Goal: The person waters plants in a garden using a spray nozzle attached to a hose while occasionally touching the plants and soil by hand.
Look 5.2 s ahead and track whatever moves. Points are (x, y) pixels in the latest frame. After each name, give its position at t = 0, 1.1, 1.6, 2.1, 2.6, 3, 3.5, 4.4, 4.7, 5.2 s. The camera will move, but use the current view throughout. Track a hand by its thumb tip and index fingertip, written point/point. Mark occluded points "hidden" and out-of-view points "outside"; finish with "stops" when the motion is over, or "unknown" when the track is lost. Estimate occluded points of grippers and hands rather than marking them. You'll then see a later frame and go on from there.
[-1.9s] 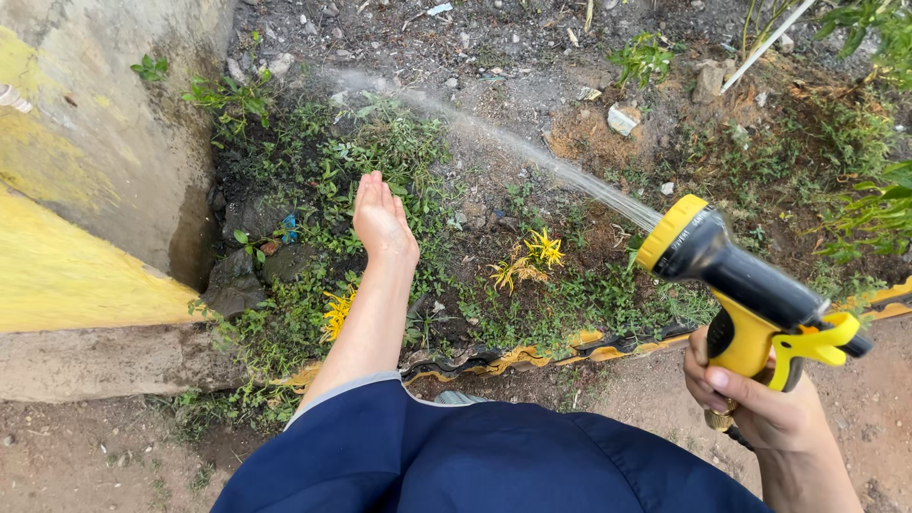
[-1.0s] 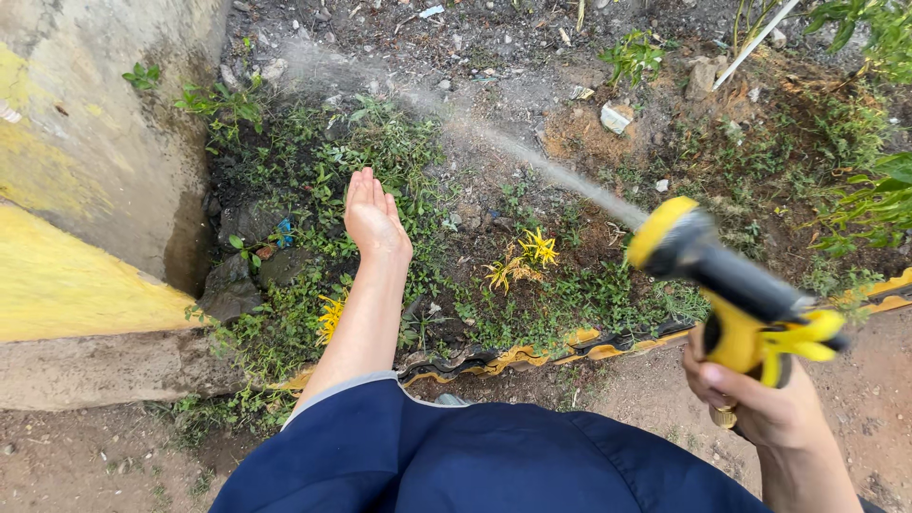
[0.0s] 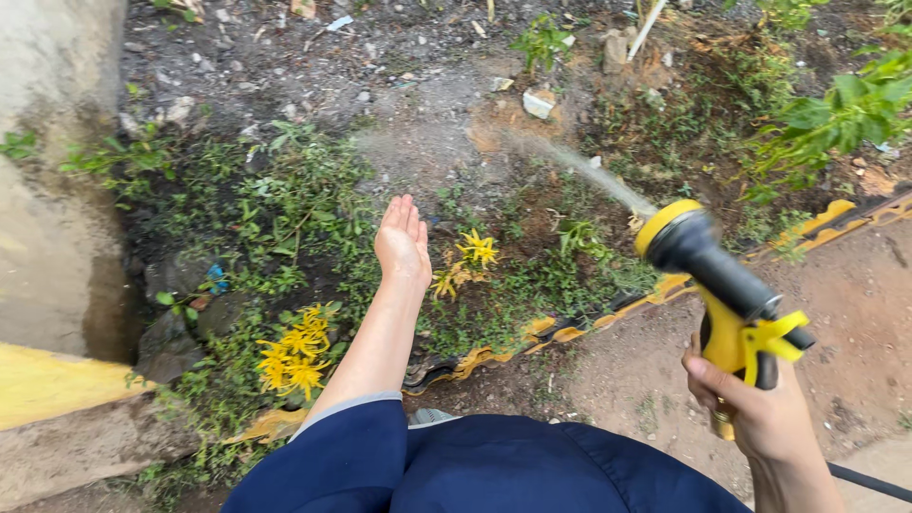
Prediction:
yellow and black hose spray nozzle: (730, 299) (772, 263) (813, 243) (826, 236) (850, 236) (818, 303) (891, 290) (863, 234) (844, 198) (865, 153)
left hand: (393, 207)/(395, 199) (506, 216)/(496, 211) (509, 190)/(499, 186) (494, 178)/(484, 169) (513, 175)/(506, 166) (569, 202)/(562, 197) (616, 212)/(606, 208) (616, 179)/(607, 177) (575, 187)/(573, 187) (574, 167)/(559, 163)
right hand: (691, 364)/(700, 343) (780, 328)/(785, 318) (812, 313)/(807, 279) (810, 310)/(804, 277) (832, 306)/(835, 286) (837, 364)/(851, 360) (878, 357)/(881, 335) (891, 294)/(884, 281) (871, 254)/(859, 238) (885, 214)/(873, 198)

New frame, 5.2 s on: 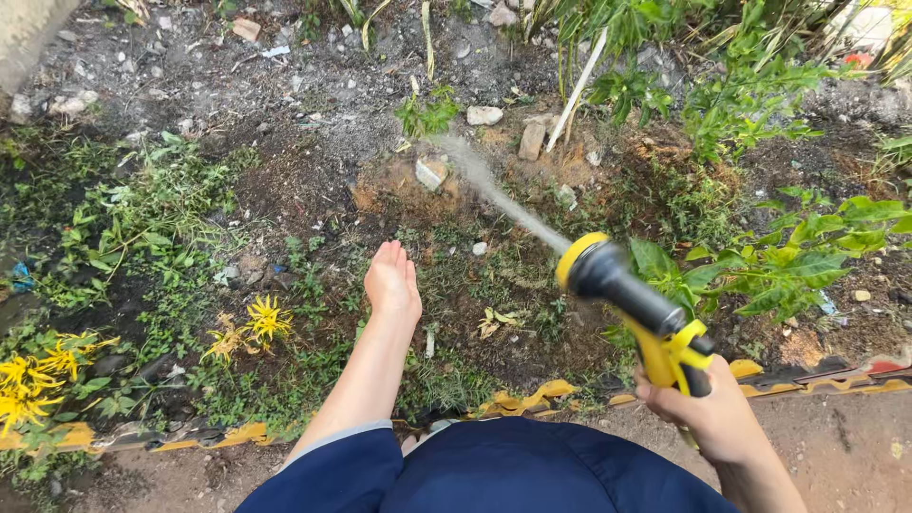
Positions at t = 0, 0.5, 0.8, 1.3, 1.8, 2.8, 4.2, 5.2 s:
yellow and black hose spray nozzle: (641, 313) (673, 294) (648, 304) (686, 315) (719, 321) (681, 338) (711, 334) (676, 349)
left hand: (384, 251)/(386, 242) (393, 245)/(392, 236) (394, 242)/(394, 234) (420, 242)/(415, 234) (433, 238)/(428, 230) (422, 217)/(421, 207) (423, 229)/(421, 217) (421, 223)/(423, 215)
right hand: (643, 392)/(643, 368) (651, 376)/(651, 342) (631, 381)/(636, 357) (659, 392)/(671, 372) (676, 402)/(688, 375) (662, 415)/(674, 395) (678, 413)/(684, 389) (667, 429)/(678, 420)

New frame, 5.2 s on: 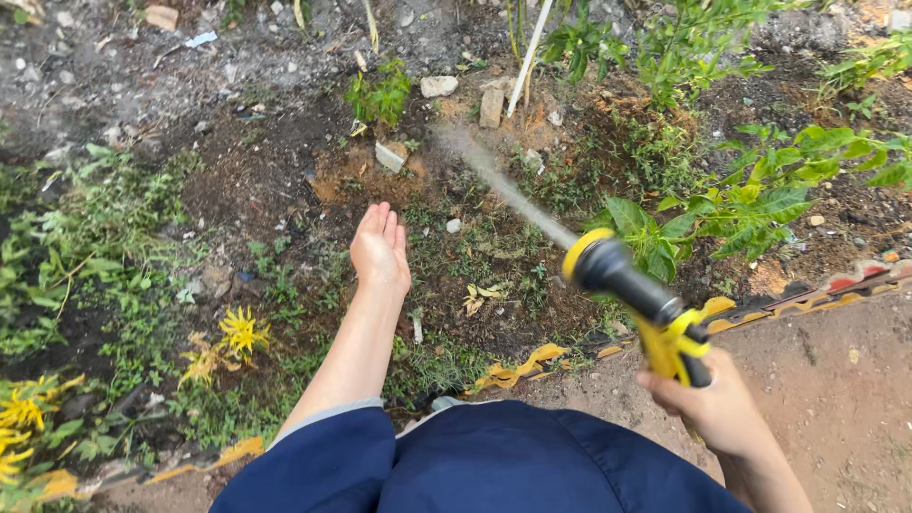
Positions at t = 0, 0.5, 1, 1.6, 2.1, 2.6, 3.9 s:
yellow and black hose spray nozzle: (641, 304) (628, 296) (629, 290) (674, 275) (709, 259) (748, 261) (837, 265)
left hand: (371, 213)/(374, 204) (369, 198)/(372, 193) (370, 182)/(376, 173) (388, 174)/(393, 167) (423, 170)/(426, 162) (471, 173)/(469, 165) (501, 185)/(495, 173)
right hand: (642, 382)/(651, 372) (627, 368)/(646, 372) (617, 360)/(637, 316) (643, 346)/(661, 327) (688, 333)/(696, 327) (733, 331)/(743, 331) (823, 341)/(838, 342)

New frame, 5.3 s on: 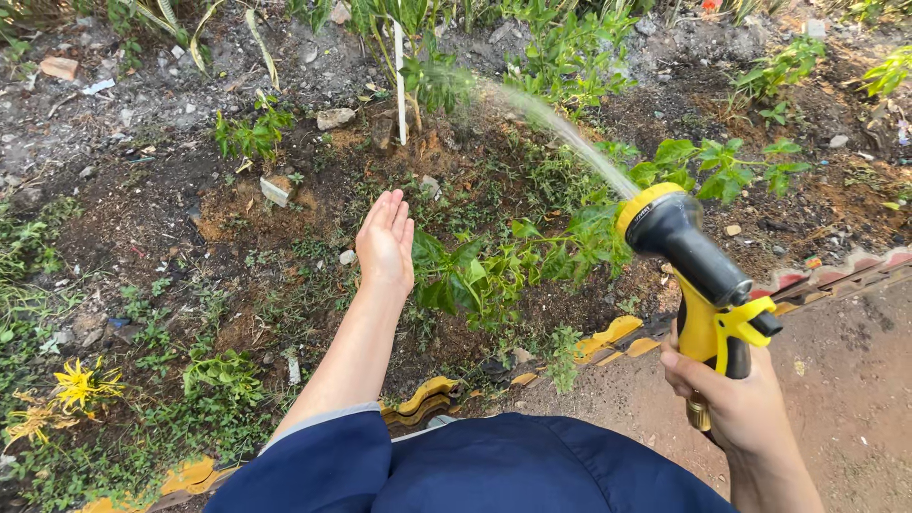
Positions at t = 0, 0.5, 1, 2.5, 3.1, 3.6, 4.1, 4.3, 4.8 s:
yellow and black hose spray nozzle: (704, 278) (708, 258) (758, 224) (715, 98) (652, 75) (698, 33) outside outside outside
left hand: (381, 205)/(386, 192) (426, 112)/(426, 98) (492, 31)/(491, 4) outside outside outside outside outside (403, 15)/(382, 20)
right hand: (666, 359)/(676, 329) (666, 348)/(678, 314) (687, 308)/(703, 286) (641, 196)/(655, 176) (607, 168)/(622, 138) (652, 127)/(668, 99) (719, 70)/(731, 53) (733, 64)/(742, 49) (700, 77)/(706, 65)

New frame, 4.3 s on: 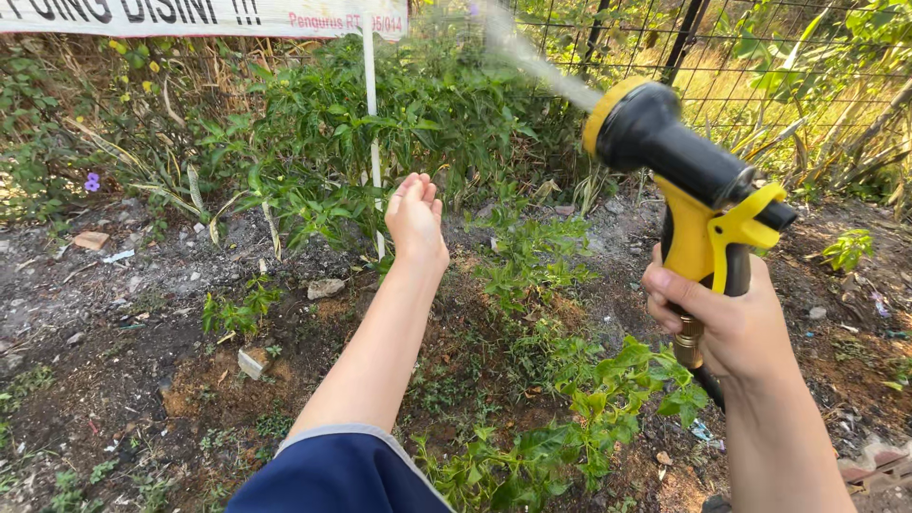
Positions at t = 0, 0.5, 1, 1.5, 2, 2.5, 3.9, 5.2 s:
yellow and black hose spray nozzle: (694, 185) (656, 201) (583, 253) (549, 265) (553, 214) (546, 175) (752, 187) (710, 288)
left hand: (415, 182)/(416, 173) (374, 204)/(358, 207) (343, 206)/(316, 203) (357, 204)/(353, 199) (342, 182)/(350, 181) (334, 152)/(327, 143) (424, 153)/(415, 143) (415, 238)/(406, 232)
right hand: (655, 277)/(662, 262) (629, 284)/(635, 271) (583, 331)/(596, 313) (550, 348)/(564, 330) (533, 304)/(543, 284) (526, 272)/(533, 256) (715, 279)/(717, 262) (725, 372)/(725, 361)

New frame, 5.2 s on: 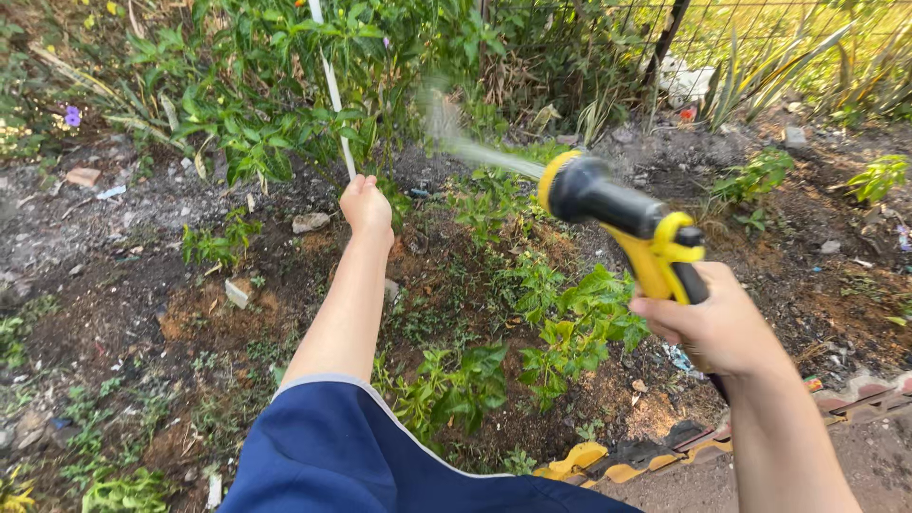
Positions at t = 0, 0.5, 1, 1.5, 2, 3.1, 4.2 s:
yellow and black hose spray nozzle: (631, 225) (593, 236) (586, 230) (578, 241) (569, 244) (513, 289) (507, 318)
left hand: (370, 178)/(363, 172) (361, 196)/(359, 193) (356, 208)/(369, 208) (360, 209)/(372, 209) (361, 223)/(366, 217) (394, 245)/(397, 238) (376, 293)/(375, 281)
right hand: (636, 308)/(640, 298) (613, 325)/(626, 319) (604, 318)/(619, 314) (597, 321)/(611, 319) (590, 328)/(603, 326) (537, 382)/(555, 382) (531, 419)/(546, 413)

